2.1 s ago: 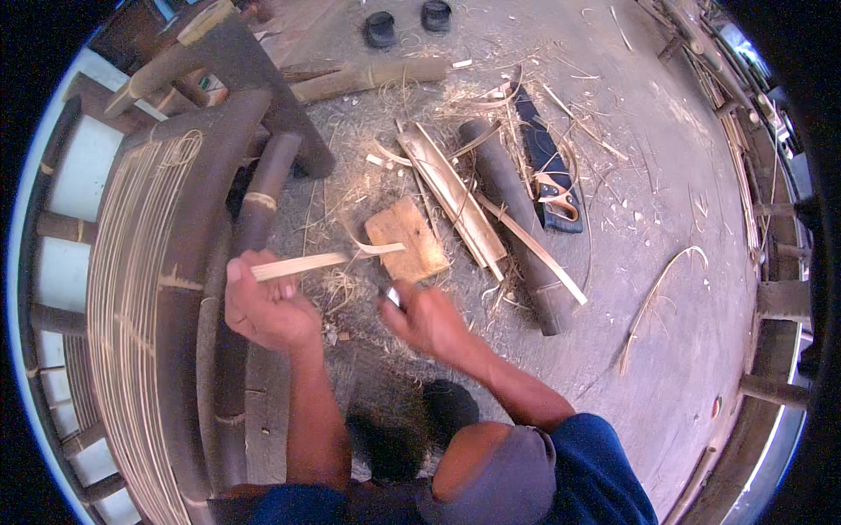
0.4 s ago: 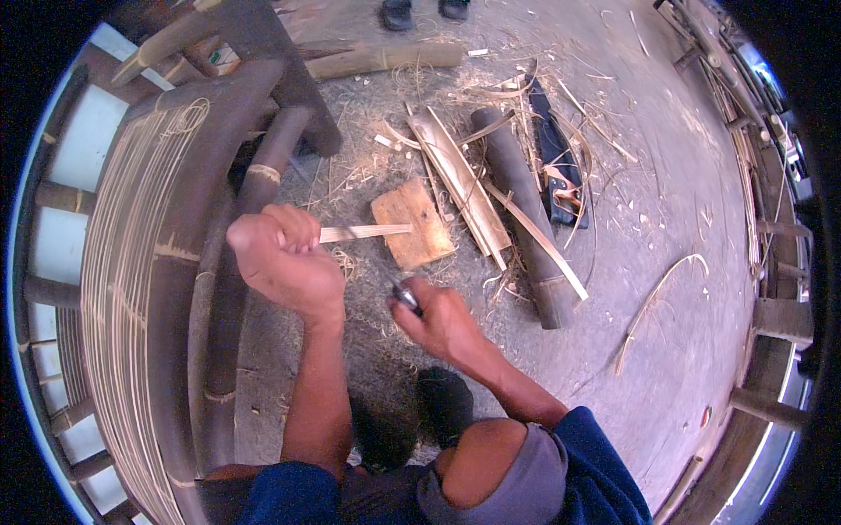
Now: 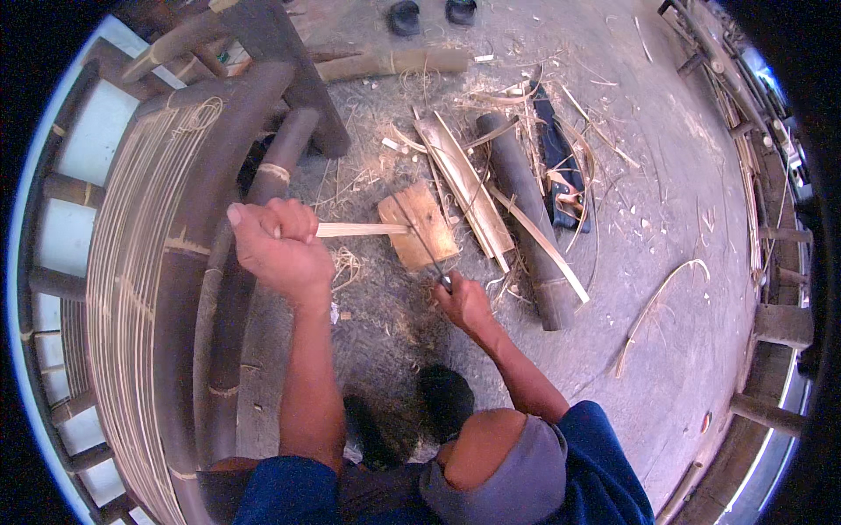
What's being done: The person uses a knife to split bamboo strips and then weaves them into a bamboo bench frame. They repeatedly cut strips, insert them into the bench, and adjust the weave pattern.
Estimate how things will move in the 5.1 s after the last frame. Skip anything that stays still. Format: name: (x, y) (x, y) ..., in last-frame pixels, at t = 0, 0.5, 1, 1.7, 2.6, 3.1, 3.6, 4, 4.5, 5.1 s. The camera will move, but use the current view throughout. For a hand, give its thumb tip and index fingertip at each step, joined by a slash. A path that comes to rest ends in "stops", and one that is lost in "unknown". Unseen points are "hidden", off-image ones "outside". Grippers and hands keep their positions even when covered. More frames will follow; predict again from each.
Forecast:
long machete knife: (420, 240) (357, 234) (438, 255) (398, 215) (439, 204) (466, 201) (447, 221) (426, 244) (285, 315) hidden
flat bamboo strip: (339, 230) (356, 222) (328, 226) (406, 217) (428, 229) (414, 248) (160, 94) (91, 290) (91, 362) (78, 346)
left hand: (227, 206)/(269, 232) (262, 202)/(297, 218) (229, 196)/(268, 210) (403, 222)/(402, 213) (417, 258)/(417, 245) (425, 233)/(435, 237) (162, 157)/(185, 135) unknown
right hand: (437, 287)/(448, 285) (394, 304)/(406, 289) (447, 293)/(459, 289) (461, 243)/(474, 235) (500, 216)/(508, 209) (477, 238)/(486, 232) (469, 265)/(488, 257) (456, 270)/(477, 256) (164, 221)/(155, 199) (142, 272)/(138, 258)

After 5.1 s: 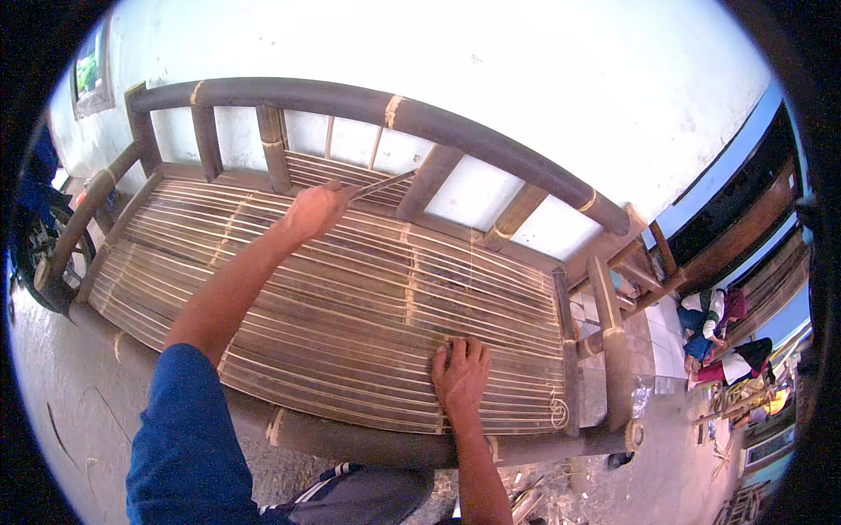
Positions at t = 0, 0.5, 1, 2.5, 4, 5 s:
flat bamboo strip: (352, 196) (329, 146) (342, 155) (349, 163) (351, 158) hidden
left hand: (343, 204)/(354, 192) (363, 166)/(369, 155) (326, 147)/(288, 136) (308, 141)/(256, 149) (419, 276)/(417, 248) outside/(494, 516)
right hand: (445, 351)/(456, 342) (443, 352)/(458, 344) (448, 351)/(459, 344) (449, 356)/(462, 346) (448, 371)/(459, 360) outside

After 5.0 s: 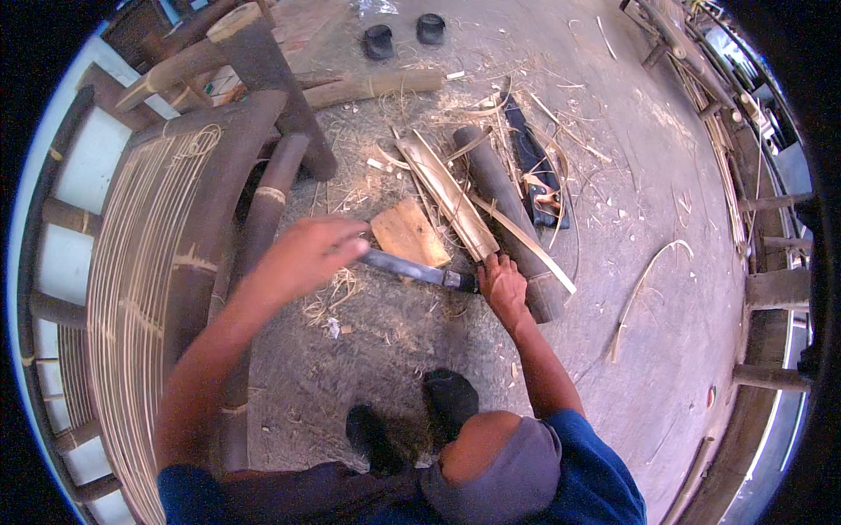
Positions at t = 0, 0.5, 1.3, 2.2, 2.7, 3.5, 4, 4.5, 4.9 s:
long machete knife: (415, 270) (415, 270) (433, 235) (503, 163) (498, 170) (504, 176) (421, 275) (430, 272) (421, 243)
dark-skinned bamboo strip: (447, 203) (438, 224) (370, 239) (391, 252) (423, 272) (417, 282) (344, 196) (344, 212) (350, 226)
long pale bamboo shaving: (528, 241) (528, 241) (528, 241) (501, 211) (504, 212) (518, 204) stops
left hand: (362, 247)/(361, 228) (421, 255)/(433, 263) (374, 279)/(376, 269) (383, 308)/(394, 305) (398, 328)/(402, 318) (390, 324)/(395, 311) (375, 251)/(374, 237) (304, 162)/(312, 158) (295, 197)/(308, 205)
right hand: (482, 269)/(492, 263) (458, 285)/(454, 299) (447, 289)/(456, 285) (508, 201)/(518, 196) (496, 207)/(507, 207) (516, 212)/(525, 209) (444, 318)/(448, 318) (441, 322)/(449, 322) (423, 298)/(432, 295)

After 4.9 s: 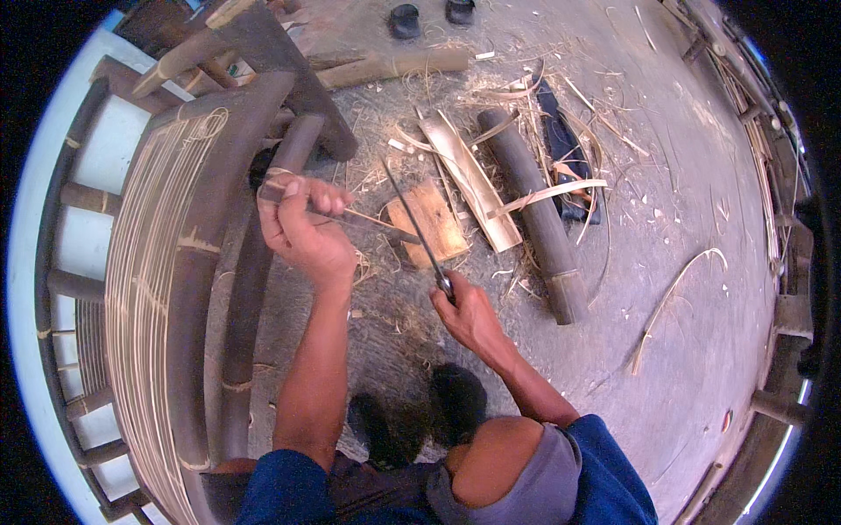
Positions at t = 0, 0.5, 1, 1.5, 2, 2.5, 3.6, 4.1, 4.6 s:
long machete knife: (419, 232) (381, 226) (424, 239) (405, 233) (429, 237) (332, 209) (321, 207) (329, 193) (367, 205)
dark-skinned bamboo strip: (347, 211) (344, 232) (334, 225) (338, 233) (302, 213) (341, 234) (345, 238) (366, 226) (402, 219)
left hand: (288, 180)/(303, 189) (256, 204)/(295, 247) (246, 214)/(286, 212) (257, 222)/(293, 233) (283, 195)/(284, 178) (353, 236)/(343, 222) (358, 242)/(348, 221) (368, 244)/(357, 217) (320, 237)/(330, 245)
right hand: (435, 288)/(446, 286) (416, 292)/(428, 294) (439, 288)/(449, 289) (423, 287)/(433, 287) (434, 283)/(432, 280) (360, 253)/(348, 249) (359, 264)/(362, 239) (365, 253)/(366, 222) (405, 251)/(412, 228)

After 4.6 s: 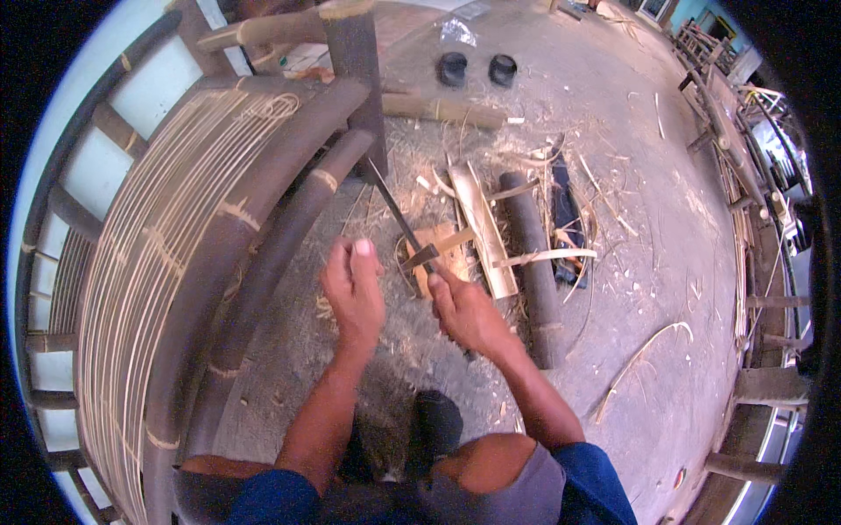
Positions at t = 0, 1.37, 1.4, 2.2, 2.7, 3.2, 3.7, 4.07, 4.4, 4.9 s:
long machete knife: (406, 230) (397, 266) (381, 266) (423, 268) (410, 272) (431, 241) (435, 267) (423, 269) (438, 270) (395, 246)
dark-skinned bamboo strip: (434, 249) (399, 250) (399, 251) (391, 245) (397, 244) (394, 244) (398, 240) (392, 242) (399, 243) (418, 241)
left hand: (368, 245)/(370, 255) (342, 221)/(362, 251) (339, 219)/(358, 251) (307, 209)/(327, 244) (315, 208)/(333, 244) (309, 208)/(329, 245) (323, 206)/(349, 221) (299, 201)/(334, 220) (311, 194)/(340, 235) (352, 205)/(370, 231)
right hand: (434, 277)/(437, 260) (410, 309)/(418, 307) (408, 311)/(416, 309) (418, 304)/(426, 305) (420, 314)/(426, 312) (435, 300)/(442, 300) (436, 310)/(448, 309) (428, 314)/(437, 313) (437, 311)/(446, 312) (415, 320)/(421, 315)

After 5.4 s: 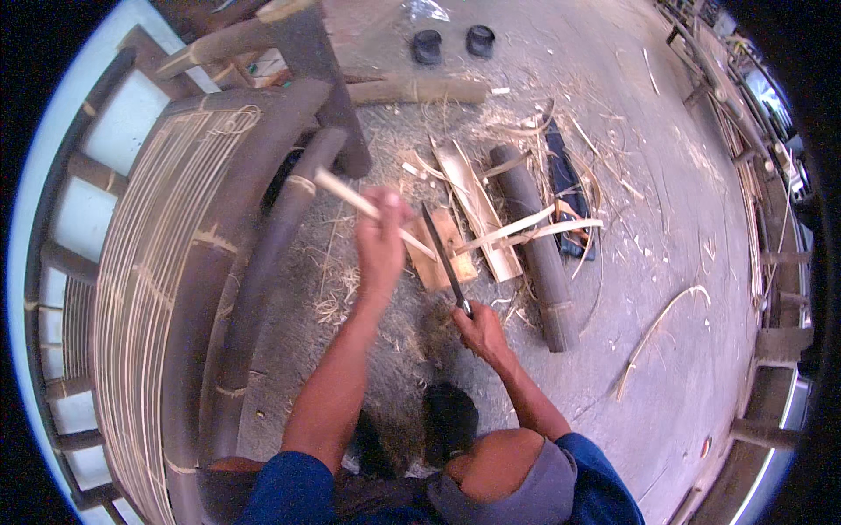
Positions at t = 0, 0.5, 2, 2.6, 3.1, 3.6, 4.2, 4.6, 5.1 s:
long machete knife: (445, 260) (397, 251) (388, 265) (398, 269) (424, 268) (448, 268) (378, 233) (420, 247) (444, 257)
dark-skinned bamboo strip: (376, 214) (410, 262) (412, 272) (413, 287) (434, 301) (380, 211) (399, 249) (374, 247) (370, 240)
left hand: (388, 195)/(395, 198) (415, 261)/(420, 262) (422, 278)/(427, 261) (415, 277)/(431, 269) (433, 295)/(455, 290) (389, 216)/(396, 209) (322, 210)/(347, 260) (284, 220)/(319, 263) (277, 223)/(317, 226)
right hand: (453, 312)/(461, 318) (455, 277)/(463, 268) (452, 293)/(463, 286) (455, 302)/(460, 285) (524, 231)/(531, 228) (454, 326)/(462, 334) (409, 311)/(423, 308) (436, 297)/(448, 298) (452, 302)/(464, 308)

